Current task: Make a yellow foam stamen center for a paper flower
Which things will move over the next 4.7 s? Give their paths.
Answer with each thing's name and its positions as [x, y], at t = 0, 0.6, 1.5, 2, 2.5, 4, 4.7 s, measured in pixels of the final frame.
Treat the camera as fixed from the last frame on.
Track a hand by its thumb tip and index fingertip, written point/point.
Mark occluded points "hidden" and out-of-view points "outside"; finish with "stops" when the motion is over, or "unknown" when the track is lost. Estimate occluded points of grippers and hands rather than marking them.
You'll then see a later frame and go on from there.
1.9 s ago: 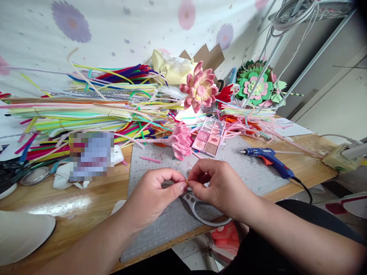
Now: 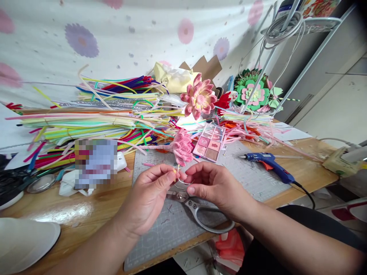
yellow-tipped white stamen bundle: [178, 175] [179, 174] [186, 180] [187, 183] [188, 189] [186, 191] [185, 193]
left hand: [177, 173]/[179, 176] [182, 175]/[182, 180] [188, 183]/[189, 182] [187, 184]/[188, 186] [189, 191]/[189, 193] [185, 194]/[184, 196] [185, 194]/[183, 196]
right hand: [183, 191]/[188, 178] [202, 181]/[196, 179] [192, 183]/[189, 170] [196, 180]/[194, 179] [193, 182]/[193, 186] [189, 191]/[188, 191] [186, 189]/[186, 192]

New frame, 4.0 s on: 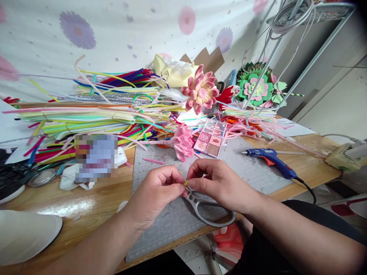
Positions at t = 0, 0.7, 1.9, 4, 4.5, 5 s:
yellow-tipped white stamen bundle: [186, 185] [185, 187] [185, 185] [172, 170] [177, 177] [178, 178]
blue hot glue gun: [271, 159] [271, 159] [271, 159] [235, 169] [229, 173] [230, 176]
left hand: [185, 188]/[184, 190] [186, 188]/[184, 190] [184, 187]/[182, 189] [172, 169]/[170, 172] [178, 175]/[176, 179] [178, 177]/[177, 179]
right hand: [189, 185]/[189, 185] [187, 183]/[187, 186] [189, 177]/[188, 179] [237, 192]/[231, 184] [219, 183]/[226, 191] [222, 189]/[226, 193]

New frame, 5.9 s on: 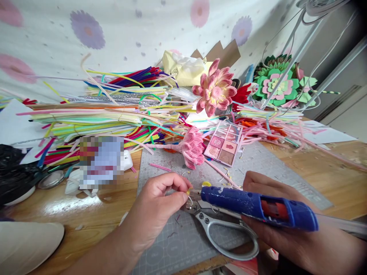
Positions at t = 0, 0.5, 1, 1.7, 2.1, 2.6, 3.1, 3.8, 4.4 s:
blue hot glue gun: [258, 206] [284, 177] [310, 166] [325, 179] stops
left hand: [187, 195]/[187, 198] [190, 194]/[189, 200] [190, 196]/[188, 203] [196, 196]/[192, 203] [194, 194]/[191, 200] [194, 198]/[194, 202] [195, 196]/[195, 204] [195, 197]/[194, 207] [194, 197]/[194, 209]
right hand: [251, 217]/[251, 224] [269, 192]/[269, 186] [303, 165]/[320, 180] [195, 201]/[199, 206] [197, 194]/[205, 198] [192, 197]/[202, 200] [195, 201]/[200, 205] [195, 205]/[197, 208] [195, 211]/[197, 205]

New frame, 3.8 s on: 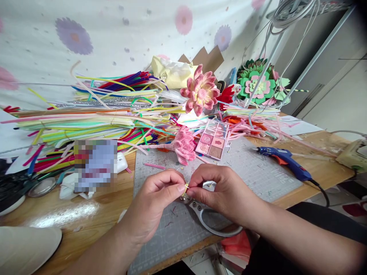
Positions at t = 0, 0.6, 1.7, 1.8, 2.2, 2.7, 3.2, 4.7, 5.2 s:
right hand: [186, 193]/[189, 195] [186, 197]/[188, 192] [198, 188]/[186, 188] [198, 185]/[190, 183] [192, 189]/[187, 190] [196, 186]/[192, 190] [196, 189]/[196, 191] [194, 190]/[186, 190] [195, 189]/[194, 191]

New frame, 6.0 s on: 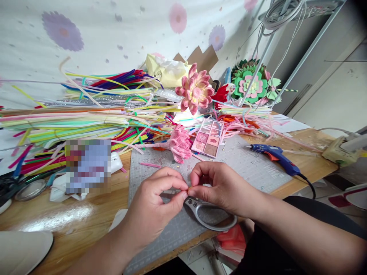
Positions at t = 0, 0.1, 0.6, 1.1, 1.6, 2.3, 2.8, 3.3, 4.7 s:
yellow-tipped white stamen bundle: [188, 189] [189, 189] [188, 188] [186, 190] [180, 188] [187, 199] [186, 220] [232, 253] [161, 173]
left hand: [184, 190]/[190, 195] [184, 190]/[189, 195] [186, 186]/[191, 195] [185, 185]/[186, 191] [176, 177]/[177, 184] [197, 205]/[193, 200] [191, 247]/[189, 222] outside [165, 170]/[166, 171]
right hand: [186, 194]/[193, 191] [184, 196]/[194, 190] [186, 193]/[192, 191] [183, 200]/[188, 185] [189, 190]/[192, 181] [221, 235]/[201, 186] unknown

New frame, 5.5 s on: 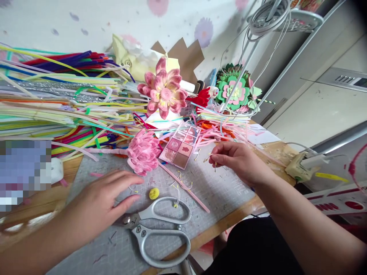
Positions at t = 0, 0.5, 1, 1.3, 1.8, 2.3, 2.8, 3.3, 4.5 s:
gray-handled scissors: [149, 227] [149, 227] [149, 227] [149, 227] [151, 236] outside outside stops
round yellow flower center: [154, 194] [155, 194] [167, 188] [166, 199] [157, 200] [106, 217] [162, 203] [158, 201] [159, 209]
yellow-tipped white stamen bundle: [177, 198] [177, 198] [177, 198] [177, 198] [177, 198] [183, 189] [179, 201] [159, 211] [158, 220]
loose yellow-tipped stamen strands: [210, 160] [192, 173] [192, 173] [192, 173] hidden hidden hidden hidden hidden
left hand: [137, 195]/[143, 185] [151, 197]/[159, 193] [169, 188]/[170, 191] [166, 202]/[168, 203] [154, 206]/[158, 203] [108, 221]/[107, 223] [164, 200]/[162, 200] [161, 202]/[156, 203] [161, 211]/[158, 213]
right hand: [209, 159]/[210, 161] [207, 169]/[199, 167] [215, 166]/[204, 166] [214, 171]/[211, 170] [178, 198]/[171, 202] [186, 194]/[182, 196] [181, 205]/[179, 205] [164, 210]/[157, 218] [162, 208]/[163, 212]

